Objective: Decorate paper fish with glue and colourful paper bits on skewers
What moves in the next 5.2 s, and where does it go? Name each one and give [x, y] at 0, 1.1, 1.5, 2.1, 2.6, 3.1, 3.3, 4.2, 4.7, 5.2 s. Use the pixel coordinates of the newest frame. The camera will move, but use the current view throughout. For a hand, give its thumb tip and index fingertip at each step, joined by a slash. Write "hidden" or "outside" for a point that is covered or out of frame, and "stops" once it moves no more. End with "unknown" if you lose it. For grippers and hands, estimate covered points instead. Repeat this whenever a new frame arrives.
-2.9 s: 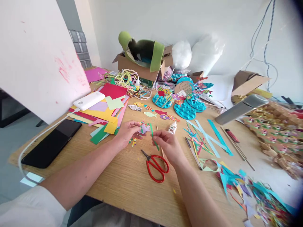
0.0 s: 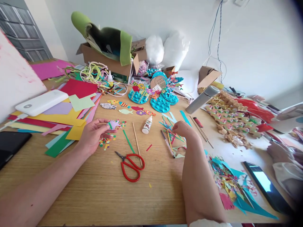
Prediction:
lilac paper fish: [114, 125] [114, 125] [116, 127] [116, 127] [117, 129] [107, 121] [114, 125] [113, 125] [116, 129] [118, 131]
yellow paper strip: hidden hidden [176, 125] [141, 122] [118, 133] [128, 127] [129, 127] [126, 128] [119, 131] [119, 131]
left hand: [113, 127]/[109, 122] [114, 127]/[112, 123] [115, 129]/[114, 125] [115, 128]/[115, 125] [117, 130]/[118, 128] [107, 123]/[107, 120] [113, 127]/[113, 125] [114, 127]/[112, 126] [117, 130]/[117, 128] [118, 132]/[120, 131]
right hand: [174, 132]/[172, 133] [174, 130]/[175, 131] [177, 120]/[177, 122] [140, 118]/[144, 117] [117, 133]/[127, 130] [128, 130]/[131, 128] [128, 130]/[131, 130] [124, 131]/[126, 134] [119, 134]/[121, 136] [119, 134]/[122, 136]

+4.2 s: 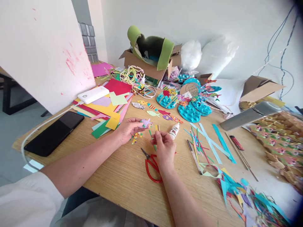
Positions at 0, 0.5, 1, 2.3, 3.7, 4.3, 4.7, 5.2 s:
lilac paper fish: [145, 123] [148, 127] [149, 129] stops
yellow paper strip: [156, 128] [150, 130] stops
left hand: [146, 125]/[144, 123] [149, 128]/[148, 126] stops
right hand: [156, 131]/[155, 134] [150, 132]/[150, 134] [150, 132]/[150, 135] [149, 132]/[150, 136] [148, 132]/[149, 136] [148, 132]/[148, 138] stops

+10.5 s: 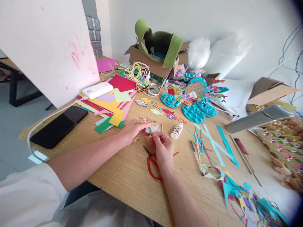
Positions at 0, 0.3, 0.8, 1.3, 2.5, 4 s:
lilac paper fish: [151, 129] [151, 128] [146, 117] [145, 114] [146, 119] [147, 121]
yellow paper strip: [152, 130] [151, 129] [152, 126] [153, 124] [158, 122] [160, 123]
red-handled scissors: [153, 163] [153, 163] [153, 163] [153, 164] [154, 139] [152, 140]
left hand: [154, 125]/[154, 129] [154, 127]/[152, 129] [147, 117]/[146, 118] [146, 116]/[143, 117] [150, 122]/[146, 122] [152, 124]/[150, 124]
right hand: [153, 132]/[151, 136] [151, 132]/[149, 136] [161, 128]/[160, 131] [159, 163]/[158, 163] [153, 137]/[154, 138] [151, 138]/[151, 140]

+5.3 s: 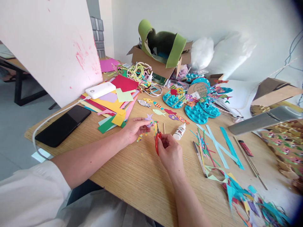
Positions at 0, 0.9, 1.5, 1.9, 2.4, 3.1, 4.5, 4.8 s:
lilac paper fish: [149, 120] [147, 117] [152, 121] [153, 120] [153, 121] [153, 122] [155, 121] [158, 124]
red-handled scissors: [158, 139] [143, 162] stops
left hand: [152, 122]/[151, 122] [149, 120]/[147, 121] [152, 123]/[149, 125] [153, 124]/[148, 126] [153, 124]/[148, 126] [154, 125]/[147, 126] [156, 125]/[154, 124] [158, 128]/[157, 126]
right hand: [156, 137]/[156, 140] [161, 143]/[162, 144] [163, 143]/[161, 144] [160, 143]/[160, 144] [165, 142]/[161, 144] [161, 146]/[161, 147] [156, 138]/[156, 141] [157, 137]/[156, 141]

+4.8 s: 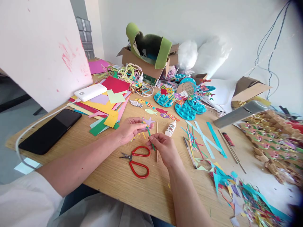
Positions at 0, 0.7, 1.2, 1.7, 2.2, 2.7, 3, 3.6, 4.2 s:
lilac paper fish: [149, 122] [147, 125] [148, 129] [148, 130] [147, 131] [148, 131] [147, 132] [148, 133] [148, 135]
green paper strip: [151, 138] [157, 137] [150, 132] [150, 132] [150, 132] [149, 132] [149, 132] [150, 134] [150, 135]
left hand: [149, 126]/[149, 125] [151, 129]/[149, 129] [152, 130]/[149, 131] [152, 131]/[149, 132] [152, 131]/[149, 133] [152, 131]/[149, 133] [152, 131]/[149, 133] [151, 132]/[149, 134] [151, 134]/[150, 136]
right hand: [148, 135]/[149, 139] [156, 132]/[156, 134] [151, 133]/[151, 136] stops

